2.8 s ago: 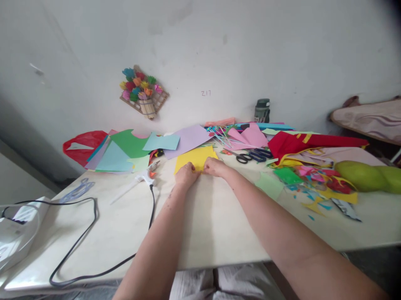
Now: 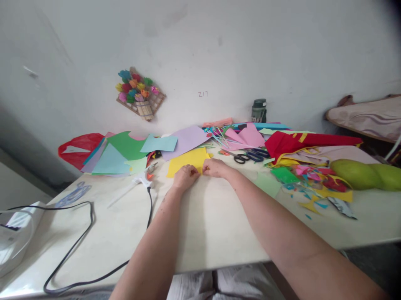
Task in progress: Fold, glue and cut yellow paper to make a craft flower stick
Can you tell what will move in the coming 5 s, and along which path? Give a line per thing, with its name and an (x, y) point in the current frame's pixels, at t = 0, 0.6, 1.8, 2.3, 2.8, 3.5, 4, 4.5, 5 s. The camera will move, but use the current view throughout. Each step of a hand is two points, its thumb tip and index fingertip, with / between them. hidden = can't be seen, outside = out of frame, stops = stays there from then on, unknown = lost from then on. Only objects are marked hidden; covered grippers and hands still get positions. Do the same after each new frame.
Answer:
left hand: (198, 174)/(197, 174) (200, 174)/(199, 173) (201, 172)/(198, 173) (202, 172)/(199, 173) (201, 172)/(198, 173) (201, 172)/(198, 166) (208, 176)/(217, 171) (220, 180)/(206, 173) (222, 178)/(204, 169)
right hand: (205, 173)/(204, 173) (205, 172)/(204, 172) (209, 173)/(210, 173) (209, 174)/(212, 173) (213, 172)/(216, 172) (214, 172)/(219, 170) unknown

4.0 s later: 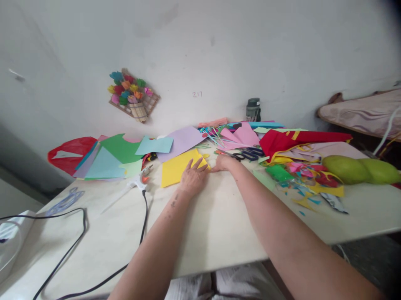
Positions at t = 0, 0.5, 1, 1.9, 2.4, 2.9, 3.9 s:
left hand: (204, 176)/(213, 172) (216, 180)/(202, 173) (218, 178)/(200, 169) (218, 179)/(204, 169) (181, 174)/(178, 172) (179, 181)/(177, 181) (170, 184)/(169, 184)

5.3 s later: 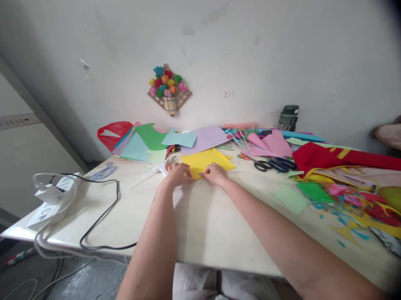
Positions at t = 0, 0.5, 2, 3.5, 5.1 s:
left hand: (193, 180)/(191, 178) (192, 179)/(191, 178) (191, 173)/(184, 164) (210, 175)/(210, 168) (209, 168)/(204, 160)

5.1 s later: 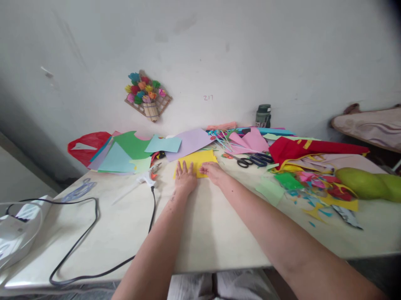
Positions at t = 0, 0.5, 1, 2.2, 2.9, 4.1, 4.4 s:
left hand: (195, 172)/(190, 164) (199, 172)/(192, 166) (180, 175)/(176, 169) (194, 174)/(187, 167) (194, 174)/(187, 167) (196, 176)/(194, 168) (194, 176)/(194, 167)

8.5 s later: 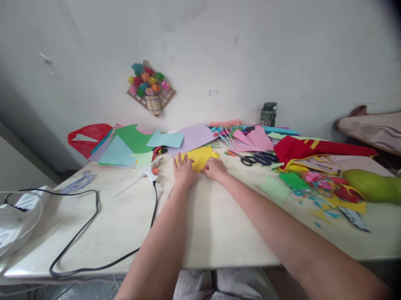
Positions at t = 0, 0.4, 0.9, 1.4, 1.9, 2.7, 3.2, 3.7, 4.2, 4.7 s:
left hand: (195, 171)/(193, 163) (197, 170)/(195, 161) (197, 169)/(196, 162) (201, 170)/(202, 165) (201, 170)/(201, 166) (206, 169)/(202, 168) stops
right hand: (201, 170)/(205, 170) (202, 169)/(206, 171) (206, 169)/(210, 170) (206, 170)/(209, 170) (208, 170)/(210, 170) (212, 169)/(215, 170) (215, 169)/(219, 169) (217, 170)/(219, 169) (220, 170)/(222, 170) (220, 169)/(224, 167)

